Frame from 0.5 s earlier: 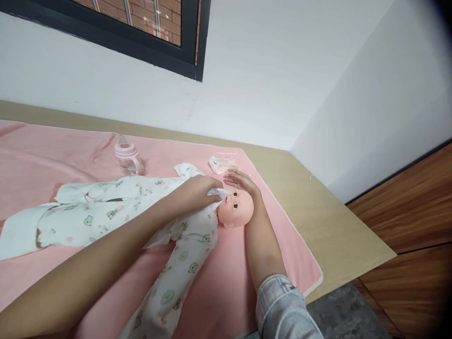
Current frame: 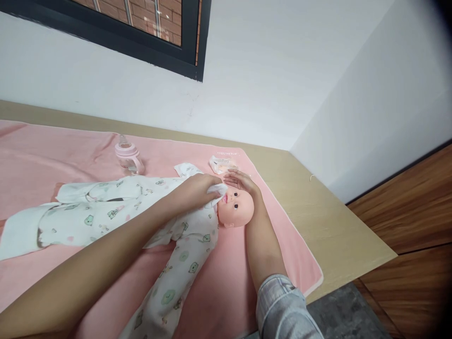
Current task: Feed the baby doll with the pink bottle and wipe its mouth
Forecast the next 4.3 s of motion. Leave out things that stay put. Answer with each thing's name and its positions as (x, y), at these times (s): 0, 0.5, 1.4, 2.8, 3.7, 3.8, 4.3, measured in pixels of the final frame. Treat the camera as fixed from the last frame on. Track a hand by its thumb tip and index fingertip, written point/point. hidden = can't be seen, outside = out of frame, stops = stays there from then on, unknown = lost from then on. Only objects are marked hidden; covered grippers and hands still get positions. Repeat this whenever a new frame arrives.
white tissue: (218, 190) (220, 189) (224, 198) (209, 170) (233, 160) (242, 161) (229, 160)
left hand: (217, 193)/(215, 196) (217, 190)/(220, 194) (220, 197)/(215, 201) (213, 175)/(214, 174) (188, 155)/(193, 150) (173, 143)/(177, 138) (118, 124)/(119, 120)
right hand: (231, 174)/(229, 170) (231, 174)/(229, 171) (230, 173)/(229, 170) (247, 157)/(242, 159) (241, 163)/(236, 162) (246, 163)/(242, 161) (233, 167)/(233, 157)

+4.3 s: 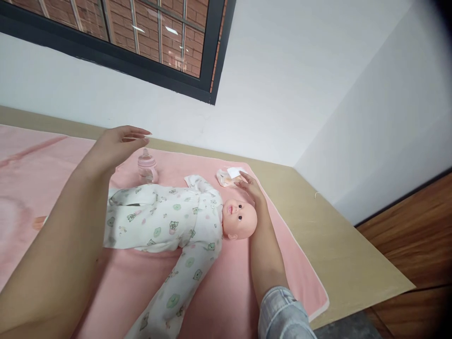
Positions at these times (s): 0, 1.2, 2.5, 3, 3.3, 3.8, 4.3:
pink baby bottle: (147, 167) (147, 167) (145, 166) (146, 166) (150, 152) (186, 159) (205, 176)
clear bottle cap: hidden hidden (252, 189) (252, 191) (251, 191) (261, 165) (224, 160)
left hand: (148, 141)/(147, 137) (146, 144)/(138, 138) (150, 173)/(151, 158) (152, 172)/(145, 157) (160, 158)/(151, 142) (191, 165)/(189, 140) (208, 185)/(216, 155)
right hand: (239, 180)/(239, 171) (239, 173)/(240, 167) (250, 188)/(256, 184) (248, 193)/(257, 185) (248, 194)/(257, 185) (257, 166)/(267, 158) (215, 175)/(226, 143)

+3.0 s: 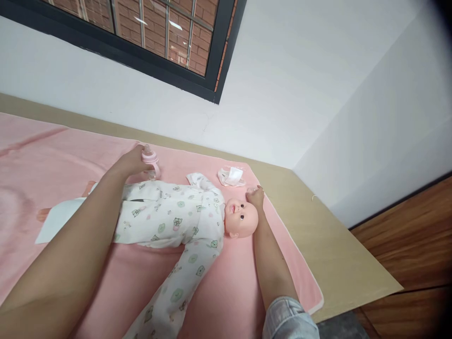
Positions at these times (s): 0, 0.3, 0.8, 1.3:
pink baby bottle: (150, 162) (157, 148) (194, 158) (213, 174)
clear bottle cap: (252, 191) (252, 192) (264, 166) (232, 160)
left hand: (155, 168)/(149, 153) (165, 155)/(157, 138) (198, 163)/(196, 139) (214, 184)/(223, 155)
right hand: (248, 194)/(257, 186) (248, 194)/(257, 186) (259, 167)/(269, 160) (224, 174)/(234, 144)

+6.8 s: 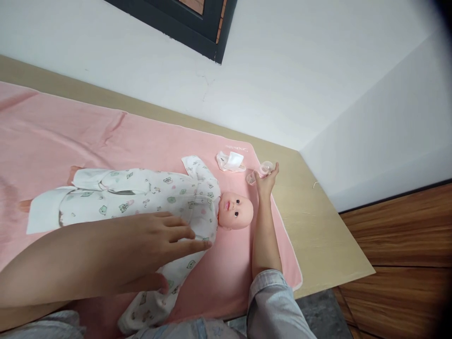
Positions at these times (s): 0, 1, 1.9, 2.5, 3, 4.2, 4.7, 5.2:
pink baby bottle: (256, 174) (218, 172) (154, 137) (145, 151) stops
clear bottle cap: (267, 168) (234, 164) (269, 166) (256, 180) stops
left hand: (171, 270)/(210, 245) (215, 186)/(220, 156) (158, 141)/(153, 122) (148, 146)/(132, 135) (151, 161)/(139, 134) unknown
right hand: (255, 171)/(277, 163) (210, 185)/(244, 146) (259, 168)/(272, 160) (253, 176)/(260, 174) (256, 175)/(259, 174) (242, 178)/(236, 184) unknown

